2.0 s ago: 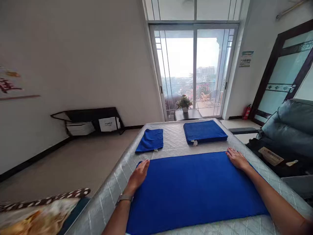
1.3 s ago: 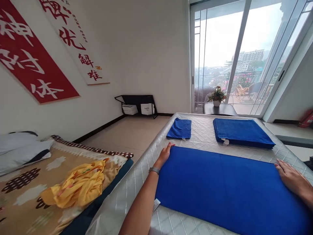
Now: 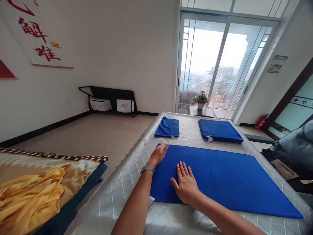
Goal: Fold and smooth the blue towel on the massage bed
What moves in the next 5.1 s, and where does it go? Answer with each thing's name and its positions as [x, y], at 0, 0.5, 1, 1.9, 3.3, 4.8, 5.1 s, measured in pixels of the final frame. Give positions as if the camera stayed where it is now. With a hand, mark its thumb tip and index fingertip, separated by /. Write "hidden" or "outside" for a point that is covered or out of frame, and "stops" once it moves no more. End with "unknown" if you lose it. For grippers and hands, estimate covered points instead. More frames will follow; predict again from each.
right hand: [171, 178]/[177, 164] [211, 175]/[215, 165] [252, 181]/[255, 173] [240, 171]/[244, 165] [206, 156]/[208, 150] [198, 159]/[201, 152] [166, 167]/[171, 157]

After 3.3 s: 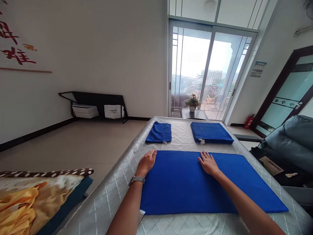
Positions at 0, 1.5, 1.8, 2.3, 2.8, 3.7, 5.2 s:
right hand: [198, 159]/[201, 153] [191, 163]/[193, 156] [157, 176]/[163, 164] [195, 168]/[199, 159] [239, 165]/[242, 160] unknown

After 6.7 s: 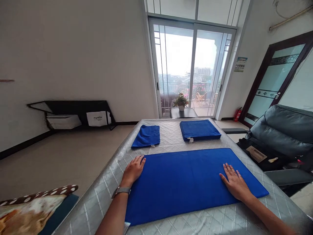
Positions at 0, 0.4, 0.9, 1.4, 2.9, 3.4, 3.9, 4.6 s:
large blue towel: [192, 180] [192, 180] [192, 180] [194, 177] [191, 175] [188, 175] [185, 175] [162, 183]
right hand: [221, 176]/[223, 166] [237, 174]/[238, 165] [231, 157]/[230, 153] [230, 149]/[229, 150] [228, 147]/[229, 146] unknown

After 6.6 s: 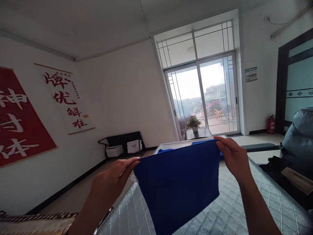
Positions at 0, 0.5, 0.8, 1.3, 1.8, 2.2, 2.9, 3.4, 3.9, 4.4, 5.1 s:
large blue towel: [181, 184] [206, 192] [204, 202] [185, 208] [182, 205] [181, 199] [183, 211] [187, 193] [190, 201] [190, 205] [190, 205]
right hand: [218, 142]/[213, 137] [233, 138]/[233, 134] [211, 136]/[210, 133] [170, 197]/[167, 197] outside [228, 228]/[219, 217] [216, 164]/[215, 162] [224, 212]/[217, 209] outside/[220, 234] outside [215, 216]/[210, 198]

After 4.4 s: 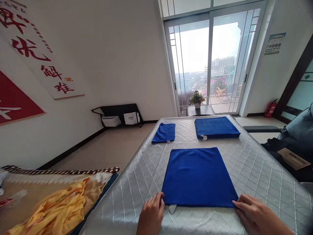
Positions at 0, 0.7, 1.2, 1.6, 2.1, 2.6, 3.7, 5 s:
left hand: [162, 200]/[165, 200] [226, 188]/[224, 177] [209, 184]/[205, 168] [180, 187]/[175, 171] [177, 186]/[170, 173] [219, 167]/[213, 156] [180, 162]/[174, 155] [207, 164]/[203, 153]
right hand: [238, 209]/[230, 206] [219, 184]/[216, 171] [218, 183]/[218, 170] [217, 183]/[218, 171] [211, 162]/[214, 154] [213, 164]/[214, 155] [212, 160]/[215, 152] [212, 156]/[212, 149]

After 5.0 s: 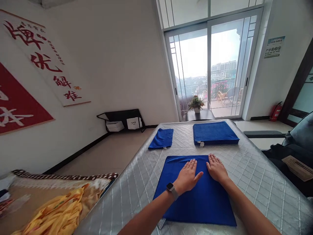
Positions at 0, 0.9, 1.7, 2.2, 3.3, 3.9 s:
left hand: [201, 173]/[198, 161] [179, 161]/[173, 156] [173, 162]/[170, 155] [173, 162]/[169, 156] [199, 163]/[194, 156] [179, 161]/[175, 155]

